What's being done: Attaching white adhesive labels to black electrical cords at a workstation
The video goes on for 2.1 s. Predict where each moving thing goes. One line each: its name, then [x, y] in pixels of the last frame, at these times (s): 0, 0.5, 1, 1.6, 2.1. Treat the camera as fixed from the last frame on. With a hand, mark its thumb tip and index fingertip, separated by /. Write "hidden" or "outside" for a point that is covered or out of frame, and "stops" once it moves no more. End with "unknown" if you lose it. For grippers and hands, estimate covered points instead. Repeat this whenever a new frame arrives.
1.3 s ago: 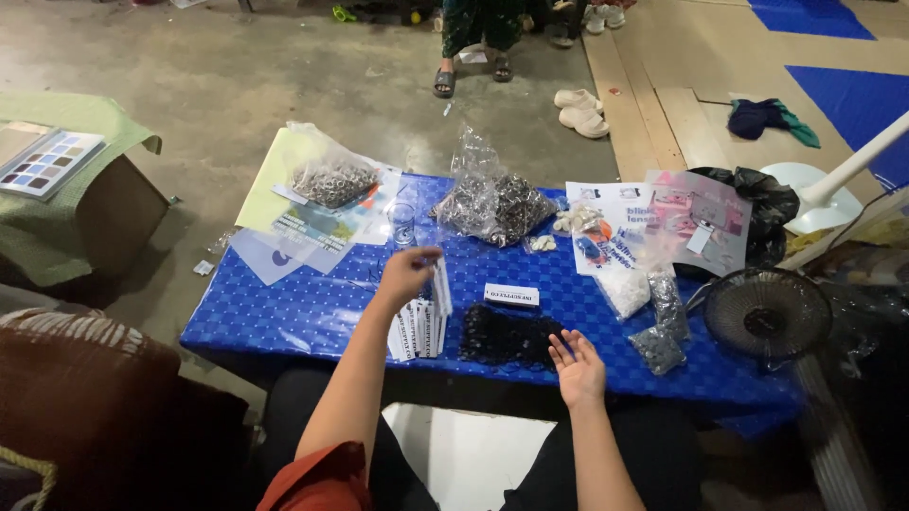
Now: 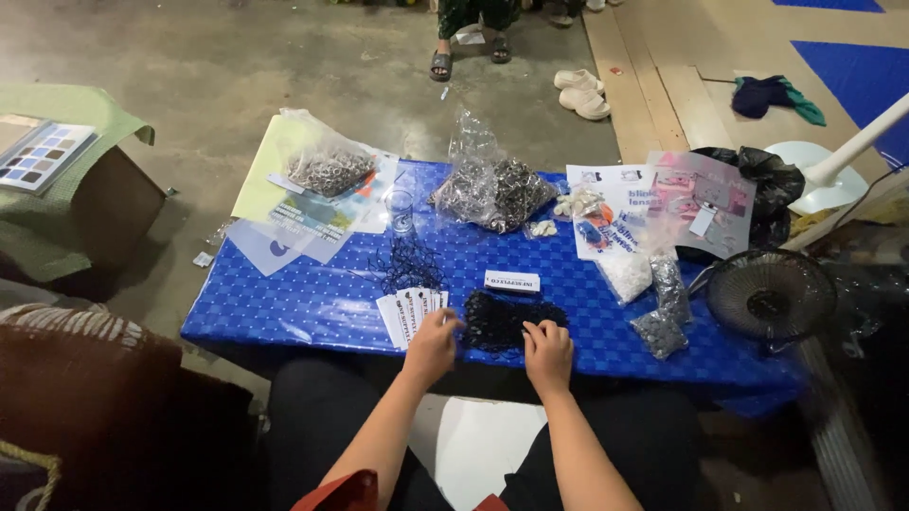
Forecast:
left hand: [449, 333]/[464, 329] [467, 346]/[479, 342] [513, 336]/[512, 330] [489, 331]/[491, 329] [477, 320]/[479, 320]
right hand: [526, 334]/[525, 327] [533, 329]/[531, 323] [515, 338]/[513, 327] [553, 326]/[546, 325] [554, 329]/[550, 322]

